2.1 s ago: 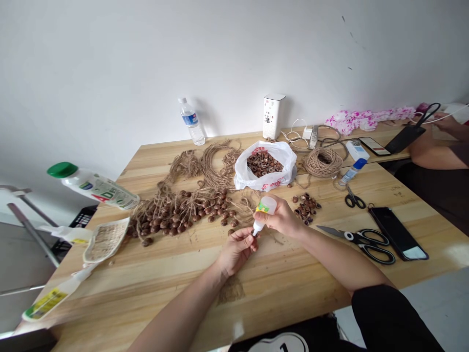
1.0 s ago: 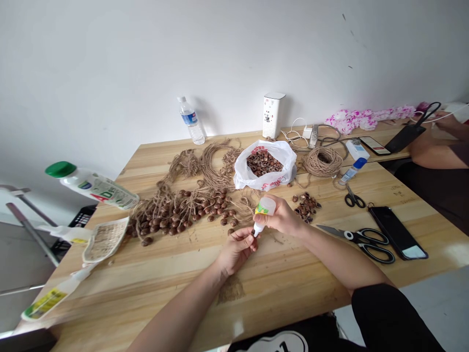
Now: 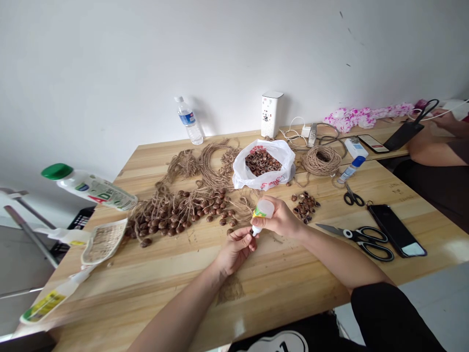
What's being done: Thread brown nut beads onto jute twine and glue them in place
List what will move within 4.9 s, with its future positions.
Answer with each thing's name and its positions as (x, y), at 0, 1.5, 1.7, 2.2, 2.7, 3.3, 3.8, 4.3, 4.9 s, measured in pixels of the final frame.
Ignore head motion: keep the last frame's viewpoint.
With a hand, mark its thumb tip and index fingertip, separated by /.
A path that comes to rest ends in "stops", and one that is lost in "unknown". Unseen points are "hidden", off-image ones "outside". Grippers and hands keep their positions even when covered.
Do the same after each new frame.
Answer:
small white glue bottle: (262, 213) (262, 214) (262, 214) (261, 214) (338, 165) (351, 189) (331, 198) stops
brown nut shell half: (251, 232) (252, 233) (252, 233) (251, 232) (253, 235) (257, 259) (256, 237) (252, 230) (250, 225)
short jute twine piece: hidden hidden hidden hidden (271, 238) (271, 238) (271, 238) (265, 233) (256, 225)
left hand: (253, 237)/(254, 231) (252, 237)/(254, 232) (252, 236)/(254, 231) (251, 236)/(255, 233) (250, 239)/(255, 230) (252, 260)/(261, 255) (252, 238)/(258, 232) (249, 233)/(254, 225) (249, 229)/(251, 222)
right hand: (249, 224)/(261, 216) (250, 228)/(260, 218) (250, 227)/(261, 217) (250, 227)/(261, 216) (339, 162)/(331, 157) (340, 192)/(346, 184) (329, 213)/(329, 212) (270, 238)/(268, 236) (259, 225)/(260, 228)

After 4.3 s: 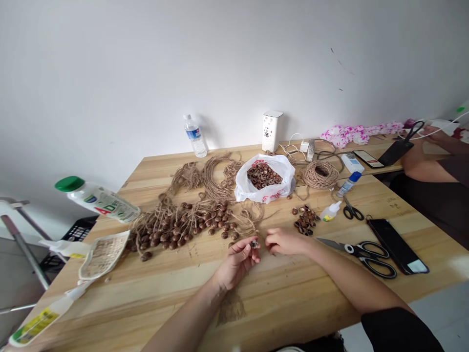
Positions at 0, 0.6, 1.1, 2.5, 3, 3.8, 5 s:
short jute twine piece: (267, 247) (259, 239) stops
right hand: (271, 252)/(269, 250) (261, 239)/(262, 242) (260, 237)/(261, 240) (258, 239)/(257, 239) (259, 240)/(259, 241) (263, 241)/(263, 241) (260, 246)/(263, 244)

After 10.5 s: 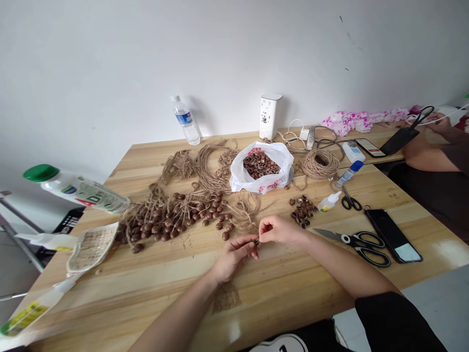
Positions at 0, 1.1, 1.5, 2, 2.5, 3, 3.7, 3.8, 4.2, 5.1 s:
right hand: (260, 239)/(261, 238) (262, 222)/(268, 228) (263, 223)/(269, 229) (267, 231)/(274, 239) (293, 266)/(294, 261) (307, 216)/(298, 212) (304, 215)/(297, 210) (303, 215)/(298, 213) (307, 210)/(302, 209) (306, 206)/(304, 199)

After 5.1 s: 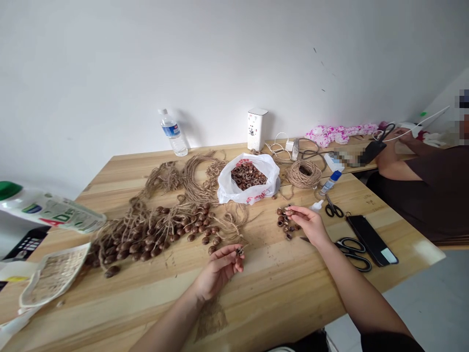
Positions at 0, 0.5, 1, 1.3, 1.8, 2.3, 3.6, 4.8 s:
brown nut shell half: (240, 253) (240, 253) (240, 261) (242, 260) (244, 261) (244, 260) (243, 263) (244, 257)
brown nut shell half: (288, 210) (270, 234) (242, 257) (244, 258) (246, 259) (246, 258) (245, 261) (246, 255)
left hand: (236, 255)/(242, 248) (237, 255)/(243, 248) (241, 261)/(247, 254) (240, 262)/(245, 253) (241, 262)/(246, 253) (242, 263)/(244, 251) (245, 266)/(248, 255) (244, 260)/(245, 250)
right hand: (291, 215)/(289, 209) (271, 239)/(268, 232) (247, 261)/(241, 261) (247, 260)/(245, 255) (248, 260)/(246, 258) (246, 262)/(246, 258) (245, 264)/(247, 261) (249, 260)/(249, 255)

